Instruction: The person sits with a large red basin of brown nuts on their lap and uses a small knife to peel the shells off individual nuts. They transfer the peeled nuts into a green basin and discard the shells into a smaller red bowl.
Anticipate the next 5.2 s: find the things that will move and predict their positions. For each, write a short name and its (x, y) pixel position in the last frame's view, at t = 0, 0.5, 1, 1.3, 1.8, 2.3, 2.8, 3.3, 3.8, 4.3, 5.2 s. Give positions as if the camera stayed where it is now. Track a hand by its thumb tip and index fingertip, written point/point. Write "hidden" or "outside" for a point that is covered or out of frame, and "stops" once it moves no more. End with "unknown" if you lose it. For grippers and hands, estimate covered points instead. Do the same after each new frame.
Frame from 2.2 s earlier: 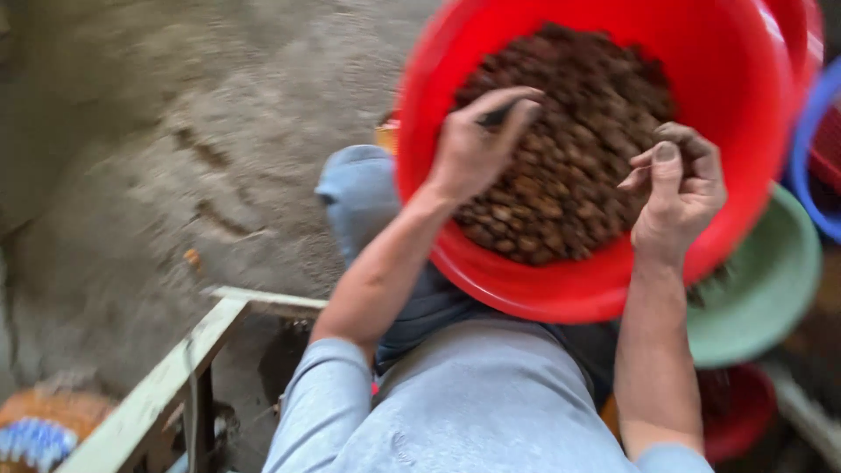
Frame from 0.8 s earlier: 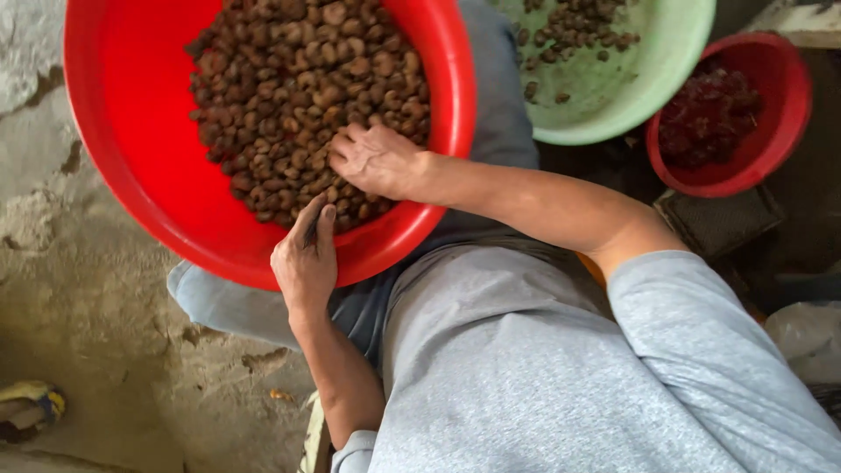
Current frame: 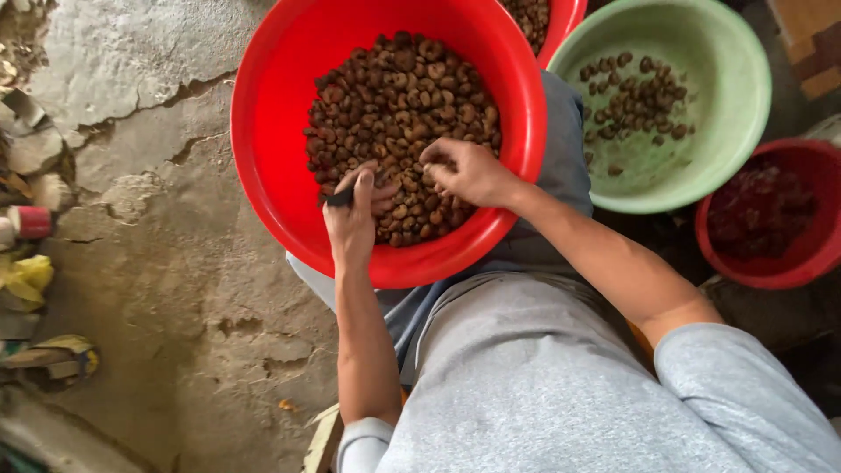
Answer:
small black-handled knife: (346, 196) (359, 177) (347, 182) (353, 182) (360, 180) (351, 186) (352, 181) (353, 180) (362, 178) (365, 178) (355, 180)
brown cashew nut: (428, 168) (399, 143) (386, 156) (391, 155) (396, 151) (436, 117) (560, 72) hidden hidden hidden hidden
left hand: (364, 173)/(376, 163) (374, 158)/(383, 145) (363, 162)/(372, 150) (367, 162)/(376, 149) (374, 164)/(382, 151) (367, 166)/(370, 156) (364, 163)/(371, 153) (366, 162)/(371, 153) (378, 159)/(385, 147) (381, 161)/(388, 150) (367, 160)/(376, 148)
right hand: (433, 172)/(425, 159) (405, 147)/(399, 135) (393, 161)/(386, 142) (392, 160)/(386, 138) (394, 159)/(395, 142) (438, 131)/(431, 106) (566, 76)/(567, 59) (433, 164)/(415, 160) (403, 157)/(392, 137) stops

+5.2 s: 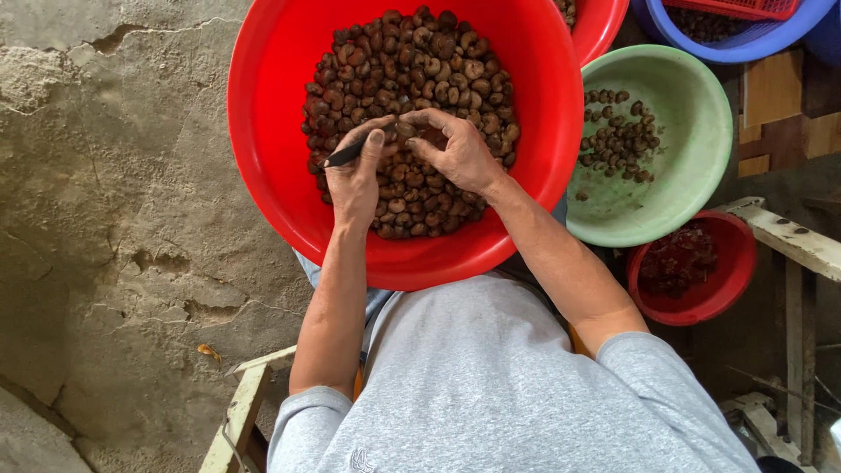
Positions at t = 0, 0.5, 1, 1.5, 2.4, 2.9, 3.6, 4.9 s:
small black-handled knife: (355, 150) (373, 151) (360, 153) (352, 153) (344, 153) (368, 154) (371, 158) (350, 146)
brown cashew nut: (403, 133) (419, 126) (412, 124) (429, 115) hidden hidden hidden hidden
left hand: (374, 132)/(386, 121) (401, 137)/(407, 123) (393, 136)/(399, 123) (381, 133)/(386, 123) (365, 133)/(365, 123) (395, 140)/(399, 128) (394, 141)/(402, 129) (376, 129)/(379, 115)
right hand: (412, 141)/(403, 118) (425, 130)/(421, 118) (418, 136)/(415, 116) (431, 123)/(427, 102) (409, 144)/(407, 126) (420, 136)/(416, 119) (411, 149)/(409, 133) (531, 59)/(533, 37)

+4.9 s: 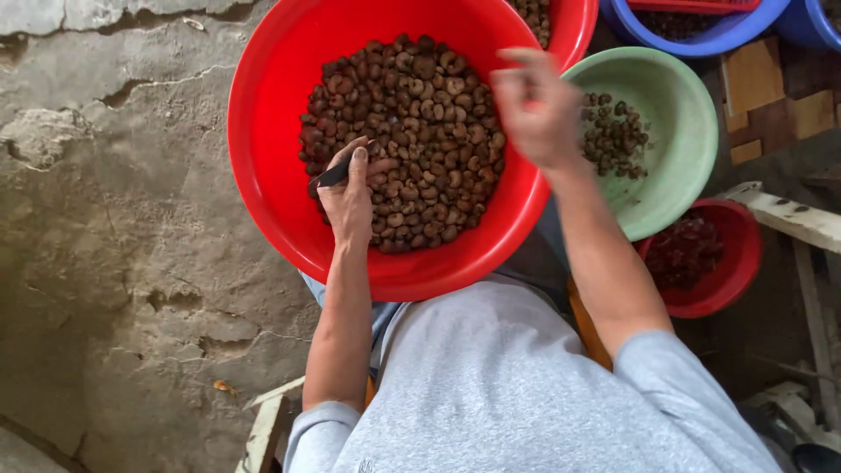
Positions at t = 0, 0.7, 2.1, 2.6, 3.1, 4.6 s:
small black-handled knife: (338, 171) (334, 169) (361, 174) stops
brown cashew nut: hidden hidden (398, 149) (408, 148) (424, 149) (400, 138)
left hand: (361, 153)/(364, 139) (352, 150)/(357, 139) (388, 157)/(391, 144) (392, 154)/(392, 140) (388, 156)/(392, 142) (384, 153)/(394, 137)
right hand: (503, 74)/(503, 52) (425, 151)/(420, 145) (409, 154)/(401, 136) (413, 157)/(403, 136) (428, 161)/(426, 137) (400, 150)/(396, 127)

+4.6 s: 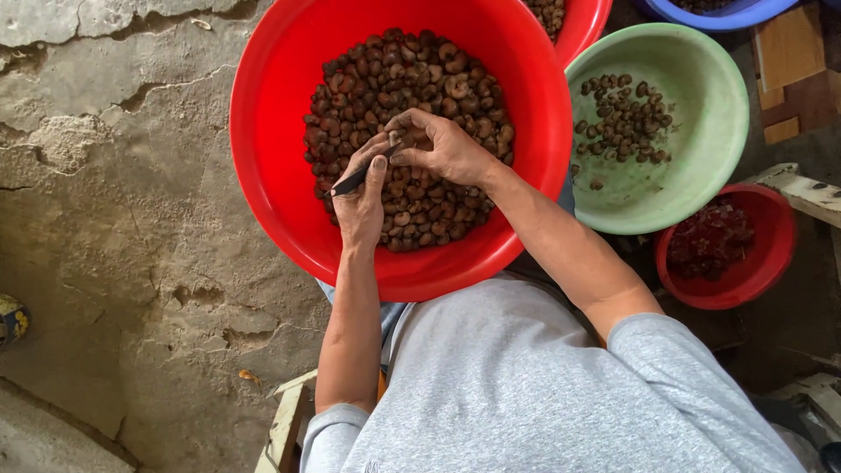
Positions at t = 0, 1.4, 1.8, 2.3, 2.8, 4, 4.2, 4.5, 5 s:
small black-handled knife: (356, 177) (346, 179) (353, 182) (340, 175) (338, 176) (351, 178) (348, 177) (350, 180) (342, 175)
brown cashew nut: (394, 141) (391, 148) (387, 146) (542, 79) hidden hidden hidden hidden hidden
brown cashew nut: hidden hidden hidden hidden hidden (386, 140) (388, 139) (387, 141) (537, 64)
left hand: (378, 159)/(387, 141) (364, 163)/(374, 145) (375, 161)/(379, 143) (366, 152)/(366, 139) (364, 151)/(365, 138) (370, 159)/(376, 141) (365, 158)/(371, 140) (370, 157)/(377, 140) (366, 154)/(367, 141)
right hand: (395, 152)/(390, 130) (390, 158)/(392, 138) (387, 159)/(379, 131) (534, 91)/(536, 55) (518, 94)/(512, 76) (394, 141)/(388, 126) (391, 145)/(389, 130) (391, 144)/(387, 132) (529, 74)/(538, 55)

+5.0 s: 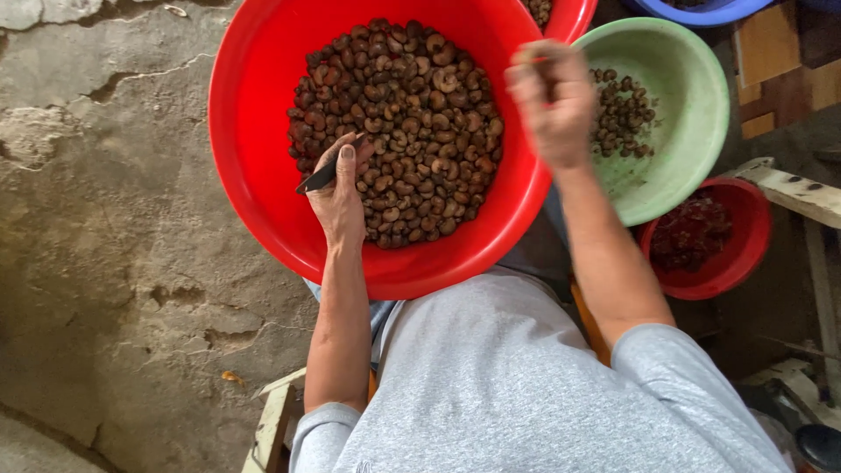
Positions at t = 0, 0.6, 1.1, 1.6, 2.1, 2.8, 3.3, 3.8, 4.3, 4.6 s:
small black-handled knife: (325, 172) (306, 179) (313, 174) (327, 176) (328, 173) (316, 178) (316, 179) (314, 176) stops
brown cashew nut: hidden hidden hidden (363, 129) (360, 131) (359, 131) (360, 134) (552, 44) hidden hidden
left hand: (349, 151)/(350, 136) (323, 150)/(325, 136) (328, 148)/(332, 136) (345, 150)/(348, 132) (344, 151)/(348, 134) (333, 153)/(337, 132) (334, 152)/(337, 134) (336, 151)/(336, 138) (329, 148)/(333, 134) (323, 149)/(327, 136)
right hand: (516, 70)/(525, 49) (415, 117)/(412, 103) (383, 146)/(374, 127) (368, 130)/(358, 113) (364, 138)/(358, 118) (359, 138)/(362, 122) (362, 139)/(363, 124) (545, 47)/(562, 36) (497, 74)/(494, 59) (378, 120)/(368, 106)

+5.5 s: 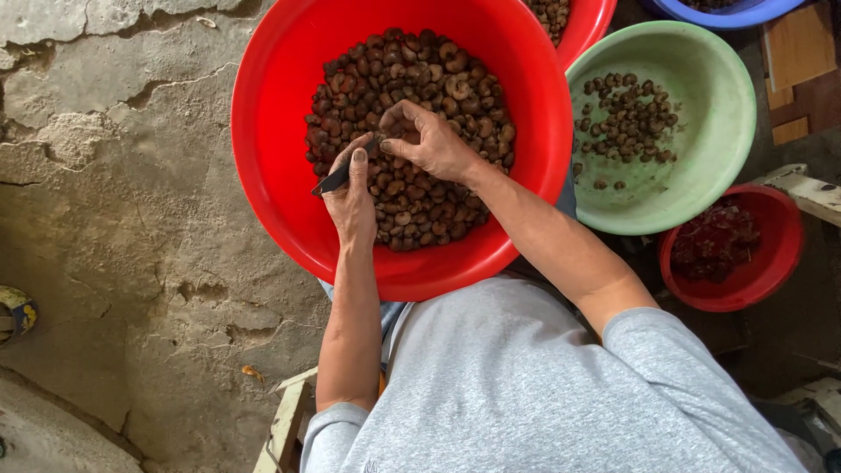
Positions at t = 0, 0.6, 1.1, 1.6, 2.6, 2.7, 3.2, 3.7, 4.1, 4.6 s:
brown cashew nut: (381, 137) (378, 140) (486, 71) hidden hidden hidden hidden hidden hidden hidden
right hand: (386, 140)/(384, 125) (386, 142)/(379, 130) (484, 83)/(484, 60) (578, 71)/(574, 53) (389, 135)/(374, 131) (388, 138)/(374, 128) (383, 153)/(372, 128) (377, 155)/(372, 128) (380, 153)/(374, 130) (388, 158)/(393, 142)

